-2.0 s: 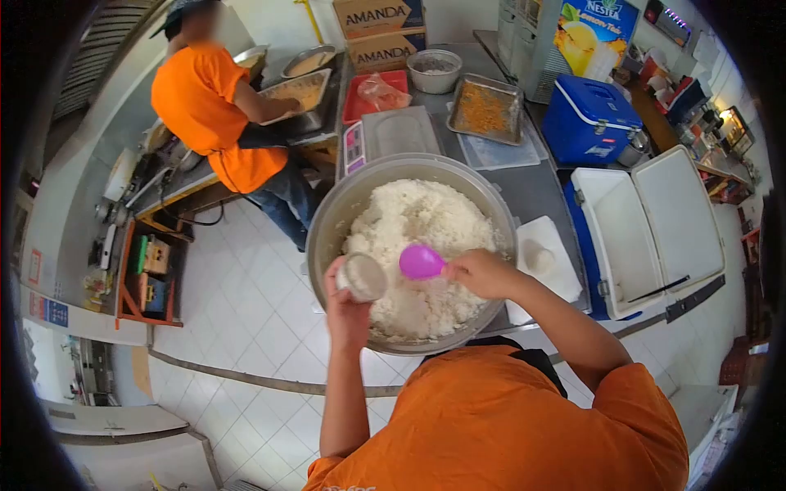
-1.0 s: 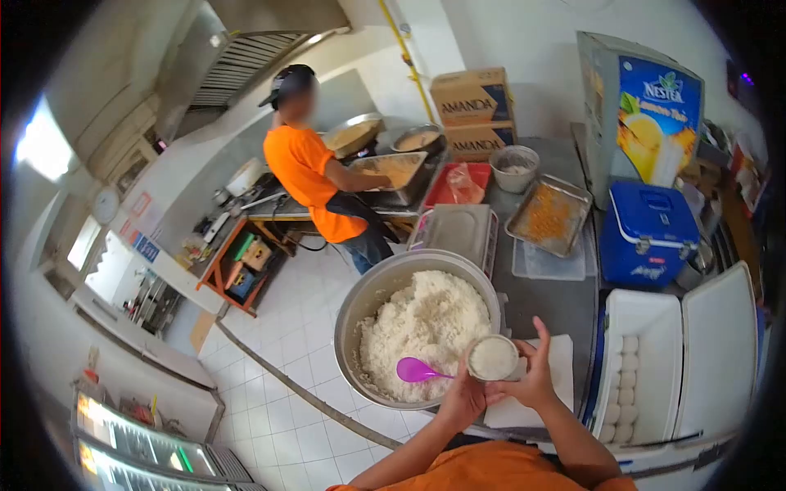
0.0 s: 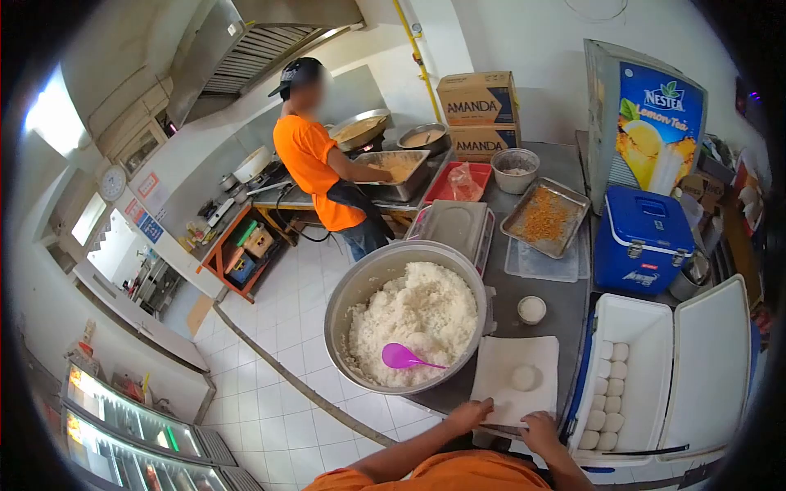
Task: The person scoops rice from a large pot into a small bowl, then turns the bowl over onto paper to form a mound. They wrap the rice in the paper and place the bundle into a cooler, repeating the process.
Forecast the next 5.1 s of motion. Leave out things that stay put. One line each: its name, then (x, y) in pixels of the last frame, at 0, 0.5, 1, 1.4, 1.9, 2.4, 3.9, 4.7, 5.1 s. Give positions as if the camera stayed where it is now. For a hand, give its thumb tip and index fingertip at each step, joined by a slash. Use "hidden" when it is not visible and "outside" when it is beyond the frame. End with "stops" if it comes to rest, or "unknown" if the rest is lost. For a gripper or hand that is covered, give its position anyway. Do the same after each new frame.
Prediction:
left hand: (488, 414)/(488, 409) (487, 417)/(492, 405) (491, 408)/(495, 399) (491, 408)/(494, 399) (512, 419)/(523, 402) (518, 411)/(521, 383) (522, 417)/(516, 390) (494, 395)/(504, 380) (508, 367)/(507, 365)
right hand: (520, 429)/(522, 418) (511, 438)/(517, 419) (522, 418)/(527, 412) (524, 416)/(526, 409) (538, 380)/(544, 374) (538, 390)/(539, 396) (515, 395)/(519, 386) (536, 393)/(540, 389) (536, 382)/(538, 381)

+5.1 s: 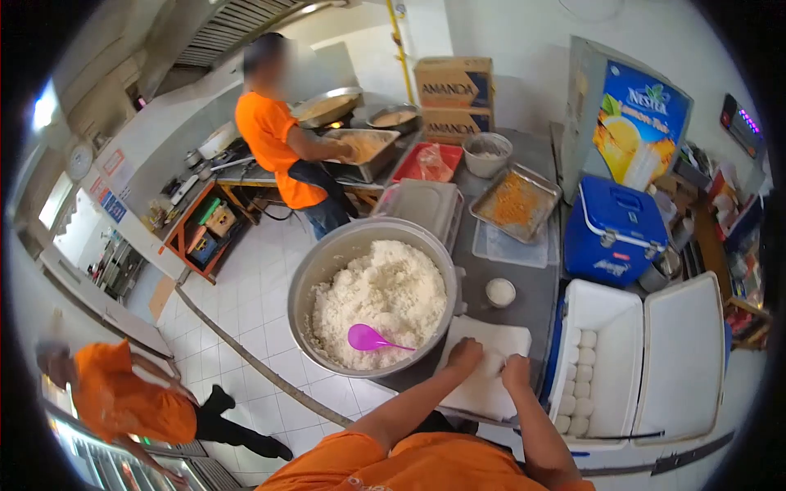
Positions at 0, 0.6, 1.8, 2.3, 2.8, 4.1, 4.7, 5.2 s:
purple plastic rice spoon: (371, 340) (371, 340) (371, 340) (371, 340) (370, 339) (353, 312) (371, 315) (371, 355)
small white bowl: (500, 292) (500, 292) (507, 324) (482, 362) (286, 296) (327, 319) (313, 302) (301, 304)
molded rice portion: (491, 363) (513, 349) (574, 371) hidden hidden hidden hidden hidden
molded rice portion: hidden hidden (501, 327) (501, 344) (500, 360) stops
white wrapping paper sheet: (491, 363) (515, 349) (575, 370) hidden hidden hidden hidden hidden
left hand: (477, 350)/(476, 348) (511, 351)/(506, 346) (514, 339)/(492, 304) (475, 375)/(484, 341) (294, 320)/(289, 280) (313, 306)/(332, 304) (300, 297)/(312, 283) (286, 295)/(301, 288)
right hand: (506, 366)/(508, 365) (513, 358)/(519, 355) (572, 379)/(575, 365) (601, 305)/(607, 295) (388, 343)/(384, 335) (346, 320)/(352, 321) (365, 317)/(371, 319) (364, 354)/(367, 355)

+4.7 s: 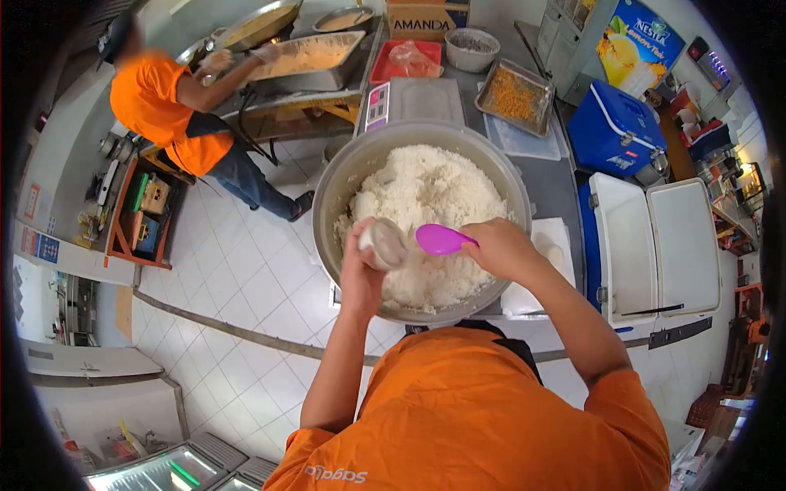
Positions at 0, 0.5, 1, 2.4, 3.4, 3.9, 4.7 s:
purple plastic rice spoon: (445, 239) (440, 285) (413, 249) (432, 261) stops
small white bowl: (383, 245) (365, 254) (402, 248) (529, 216) (541, 194) stops
molded rice portion: hidden hidden hidden (531, 214) (544, 192) stops
left hand: (366, 246)/(371, 220) (343, 250)/(355, 232) (389, 241)/(397, 225) (532, 270)/(520, 246) (565, 290)/(564, 279) (569, 285)/(566, 259) (569, 285)/(571, 258)
right hand: (469, 244)/(469, 245) (456, 288)/(454, 288) (441, 283)/(436, 250) (541, 244)/(577, 175) (562, 273)/(567, 260) (571, 263)/(567, 272) (562, 245)/(560, 240)

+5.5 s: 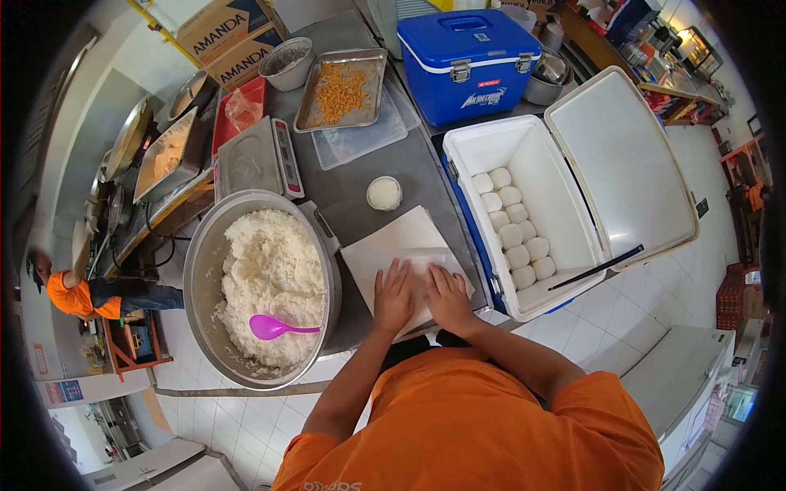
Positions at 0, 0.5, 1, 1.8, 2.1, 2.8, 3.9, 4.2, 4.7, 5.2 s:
purple plastic rice spoon: (274, 328) (274, 328) (274, 328) (274, 328) (274, 328) (274, 328) (274, 328) (269, 326) (264, 286) (286, 331)
small white bowl: (384, 194) (384, 194) (384, 194) (384, 194) (384, 194) (383, 195) (384, 337) (219, 381) (197, 389) (204, 373)
molded rice portion: (420, 268) (416, 259) (416, 262) (467, 239) (522, 209) (519, 214) hidden hidden hidden hidden
molded rice portion: (384, 193) (384, 193) (384, 193) (384, 193) (384, 193) (382, 192) (418, 263) stops
white wrapping paper sheet: (415, 264) (416, 259) (418, 261) (481, 235) (532, 205) (522, 211) hidden hidden hidden hidden
left hand: (409, 291)/(413, 270) (392, 252)/(391, 243) (402, 268)/(401, 263) (467, 244)/(449, 223) (432, 236)/(406, 221) (407, 202)/(352, 188) (396, 362)/(363, 318) (226, 410)/(216, 374) (182, 412)/(179, 383) (184, 384)/(184, 360)
right hand: (427, 293)/(430, 270) (438, 255)/(440, 252) (430, 256)/(429, 253) (476, 252)/(476, 225) (524, 215)/(526, 195) (526, 218)/(522, 219) (407, 211)/(398, 190) (278, 332)/(275, 325) (265, 304)/(275, 297) (289, 340)/(296, 336)

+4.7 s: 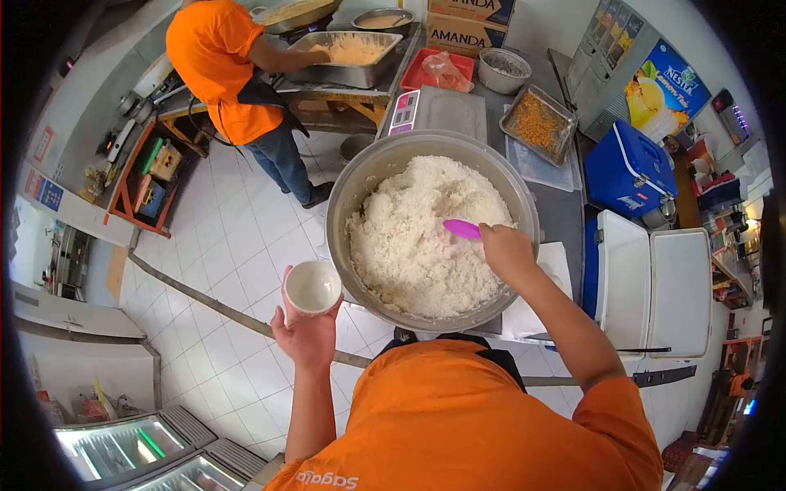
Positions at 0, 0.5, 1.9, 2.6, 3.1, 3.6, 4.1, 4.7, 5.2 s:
purple plastic rice spoon: (465, 230) (455, 281) (432, 266) (439, 251) (434, 230) (428, 243) (453, 261) stops
small white bowl: (313, 287) (353, 275) (360, 244) (386, 264) (404, 242) (405, 243) (427, 242) (549, 219) (547, 220)
left hand: (278, 306)/(291, 267) (328, 273)/(336, 244) (331, 236)/(350, 221) (374, 252)/(382, 240) (382, 225)/(395, 216) (387, 231)/(397, 221) (412, 227)/(436, 204) (544, 323)/(545, 315) (536, 304)/(534, 302)
right hand: (480, 245)/(485, 245) (478, 290)/(480, 290) (457, 270)/(458, 271) (455, 269)/(443, 255) (458, 262)/(456, 223) (446, 263)/(438, 262) (442, 283)/(474, 207) (554, 229)/(580, 203) (568, 313)/(574, 302)

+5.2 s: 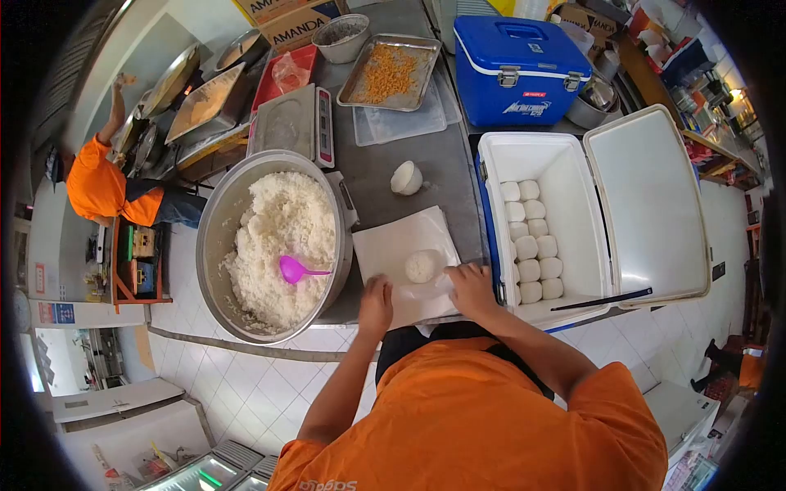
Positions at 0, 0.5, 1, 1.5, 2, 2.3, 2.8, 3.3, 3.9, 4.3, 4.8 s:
small white bowl: (407, 179) (407, 179) (407, 179) (407, 179) (407, 179) (407, 179) (407, 179) (407, 179) (407, 179) (405, 176) (400, 270)
molded rice portion: (421, 266) (421, 266) (421, 266) (421, 266) (421, 266) (424, 260) (426, 257) (445, 241) (523, 210) (500, 229) hidden
white wrapping paper sheet: (410, 264) (411, 266) (414, 267) (412, 260) (421, 262) (424, 259) (425, 256) (442, 241) (519, 212) (497, 232) hidden
left hand: (391, 288)/(390, 286) (440, 310)/(427, 280) (437, 301)/(435, 272) (441, 297)/(429, 274) (410, 287)/(408, 264) (397, 274)/(401, 261) (406, 257)/(403, 255) (449, 248)/(438, 242) (445, 210)/(397, 208) (425, 169)/(375, 182) (410, 281)/(403, 246)
right hand: (446, 286)/(450, 271) (447, 288)/(456, 288) (443, 246)/(444, 231) (427, 281)/(424, 267) (425, 297)/(434, 270) (444, 274)/(447, 271) (441, 264)/(445, 266) (452, 247)/(455, 241) (521, 213)/(522, 202) (498, 227)/(495, 223) (508, 201)/(512, 179)

